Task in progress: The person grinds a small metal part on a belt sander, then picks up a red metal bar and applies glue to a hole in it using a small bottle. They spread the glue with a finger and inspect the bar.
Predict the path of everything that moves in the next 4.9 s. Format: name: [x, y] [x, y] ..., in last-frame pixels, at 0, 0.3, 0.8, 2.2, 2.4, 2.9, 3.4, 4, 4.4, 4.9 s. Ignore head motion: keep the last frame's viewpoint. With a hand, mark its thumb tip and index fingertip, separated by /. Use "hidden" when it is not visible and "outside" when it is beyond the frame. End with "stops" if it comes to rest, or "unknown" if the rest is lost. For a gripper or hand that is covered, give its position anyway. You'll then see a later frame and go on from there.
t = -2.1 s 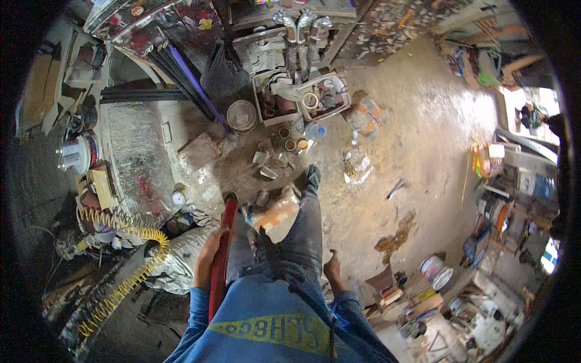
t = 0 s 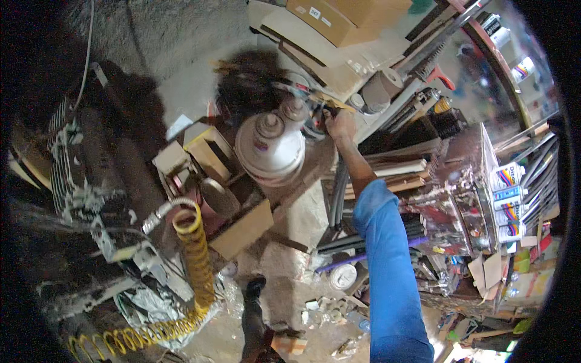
long glossy red bar: [267, 343] [260, 339] [256, 347] [308, 318] [327, 312] [330, 324] [343, 332] [330, 331] [334, 331] [337, 345]
small white glue bottle: hidden hidden [362, 327] [320, 345] [320, 341] stops
left hand: [248, 320]/[254, 322] [248, 322]/[253, 322] [265, 337]/[265, 331] [318, 315]/[312, 318] [340, 307]/[334, 307] [349, 318]/[347, 311] [355, 331]/[354, 322] [342, 328]/[341, 321] [338, 334]/[338, 325] [334, 350]/[336, 343]
right hand: [333, 117]/[337, 118] [331, 109]/[343, 111] [362, 335]/[364, 333] [321, 343]/[323, 343] [320, 340]/[322, 341] [332, 349]/[334, 349] outside outside [311, 347]/[313, 348] [322, 336]/[323, 335]

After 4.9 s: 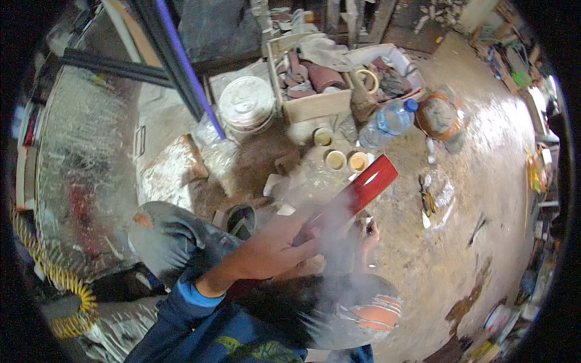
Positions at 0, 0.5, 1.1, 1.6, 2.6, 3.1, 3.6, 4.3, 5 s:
long glossy red bar: [322, 221] [412, 245] [403, 216] [388, 243] [329, 192] [343, 230] [351, 260] [355, 229] [354, 197]
small white glue bottle: [369, 229] [457, 283] [465, 281] [444, 304] [439, 302] [424, 297] [405, 318] [432, 294] [407, 271]
left hand: [325, 243]/[320, 216] [431, 259]/[433, 232] [431, 214]/[419, 195] [401, 264]/[391, 232] [399, 127]/[408, 148] [359, 240]/[349, 220] [350, 297]/[341, 252] [346, 264]/[334, 225] [351, 229]/[339, 199]
right hand: [365, 219]/[367, 217] [458, 279]/[460, 262] [466, 285]/[458, 256] [443, 317]/[440, 294] [449, 307]/[450, 289] [434, 303]/[434, 290] [417, 320]/[423, 314] [435, 308]/[428, 284] [414, 273]/[410, 269]

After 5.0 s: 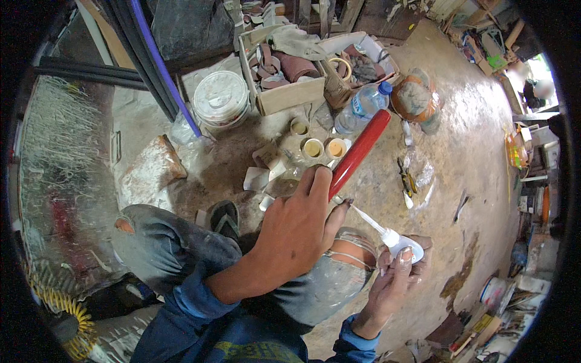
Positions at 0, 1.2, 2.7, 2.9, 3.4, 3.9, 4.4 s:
long glossy red bar: [339, 177] [365, 180] [362, 192] [362, 192] [359, 189] [347, 186] [307, 164]
small white glue bottle: [401, 245] [405, 259] [408, 290] [403, 295] [394, 296] [432, 310] [435, 278]
left hand: [339, 210]/[324, 180] [394, 189]/[383, 168] [362, 236]/[345, 186] [364, 234]/[345, 186] [363, 229]/[340, 183] [355, 220]/[331, 182] [326, 174]/[321, 158]
right hand: [408, 247]/[403, 244] [407, 271]/[405, 257] [412, 296]/[423, 281] [401, 303]/[419, 287] [379, 308]/[415, 291] [438, 321]/[446, 308] [444, 298]/[440, 289]

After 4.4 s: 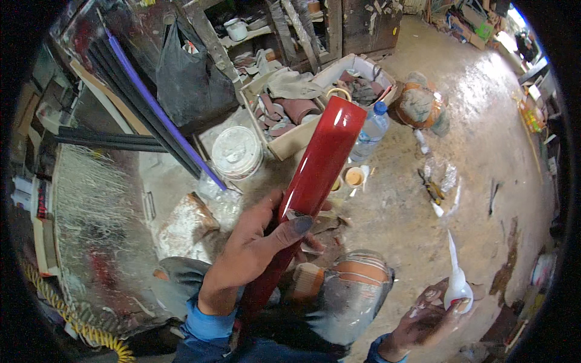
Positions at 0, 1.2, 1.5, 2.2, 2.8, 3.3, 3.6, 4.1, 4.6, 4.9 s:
long glossy red bar: [298, 211] [339, 236] [352, 232] [356, 234] [355, 231] [353, 229] [352, 227] [353, 234] [353, 235] [343, 235]
small white glue bottle: [458, 288] [432, 234] [429, 233] [416, 246] [412, 248] [410, 260] [408, 258] [428, 244] [368, 147] [378, 204]
left hand: [311, 217]/[314, 201] [352, 221]/[355, 218] [361, 250]/[361, 212] [357, 263]/[365, 216] [359, 260]/[365, 214] [356, 257]/[358, 208] [356, 252]/[362, 211] [350, 255]/[356, 223] [344, 258]/[363, 229] [348, 250]/[356, 225]
right hand: [467, 307]/[466, 298] [436, 255]/[436, 252] [430, 257]/[432, 254] [417, 262]/[422, 263] [409, 265]/[421, 263] [398, 278]/[424, 265] [399, 273]/[420, 262] [437, 277]/[435, 259] [417, 237]/[425, 230] [386, 225]/[391, 226]

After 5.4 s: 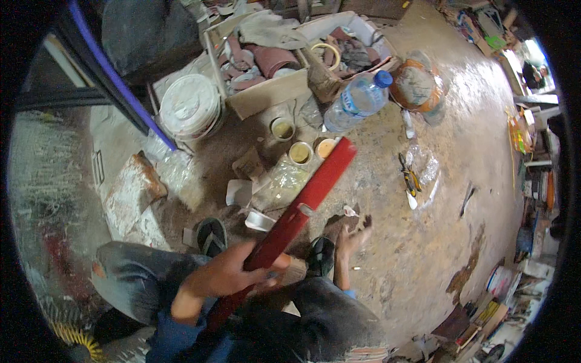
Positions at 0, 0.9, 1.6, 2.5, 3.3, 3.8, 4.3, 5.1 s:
long glossy red bar: [283, 231] [258, 206] [258, 238] [260, 237] [268, 225] [310, 234] [295, 228] [298, 227]
left hand: [281, 273]/[282, 244] [241, 248]/[255, 241] [266, 224]/[271, 229] [266, 223]/[273, 229] [261, 230]/[274, 233] [271, 278]/[277, 261] [254, 274]/[272, 255] [260, 277]/[269, 253]
right hand: [352, 221]/[371, 215] [332, 153]/[332, 151] [314, 189]/[321, 186] [312, 192]/[318, 186] [331, 178]/[335, 175] [345, 242]/[359, 230] [319, 254]/[327, 204] [364, 226]/[331, 214]

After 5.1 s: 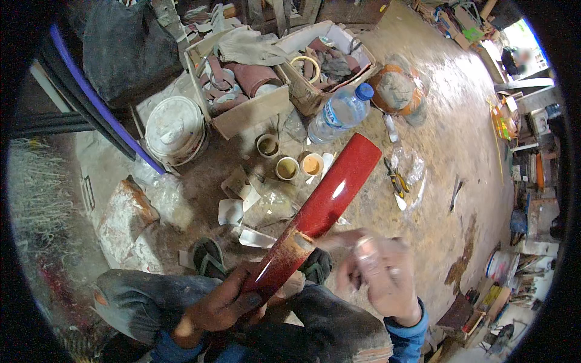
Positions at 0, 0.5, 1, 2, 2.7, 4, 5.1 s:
long glossy red bar: [293, 245] [295, 242] [289, 239] [301, 251] [290, 250] [287, 244] [260, 244]
left hand: [263, 295]/[268, 271] [263, 290]/[268, 265] [263, 280]/[272, 263] [246, 323]/[261, 291] [263, 313]/[263, 291] [236, 330]/[252, 293] [254, 309]/[254, 293]
right hand: [356, 245]/[324, 234] [376, 240]/[351, 224] [309, 263]/[311, 259] [365, 226]/[367, 216] [351, 267]/[349, 256] [330, 238]/[330, 223] [364, 234]/[371, 220]

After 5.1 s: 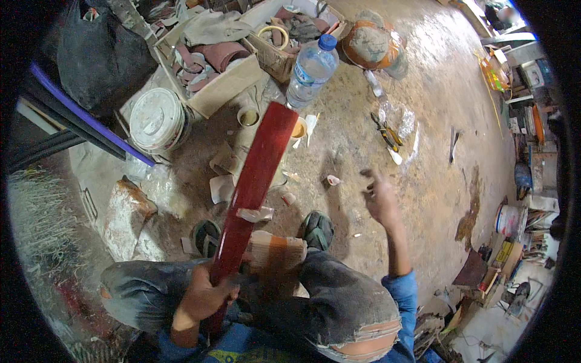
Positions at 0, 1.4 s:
long glossy red bar: [244, 209] [314, 221]
small white glue bottle: [333, 181] [385, 239]
left hand: [245, 277]/[246, 262] [290, 294]/[293, 282]
right hand: [358, 190]/[363, 174] [382, 256]/[385, 237]

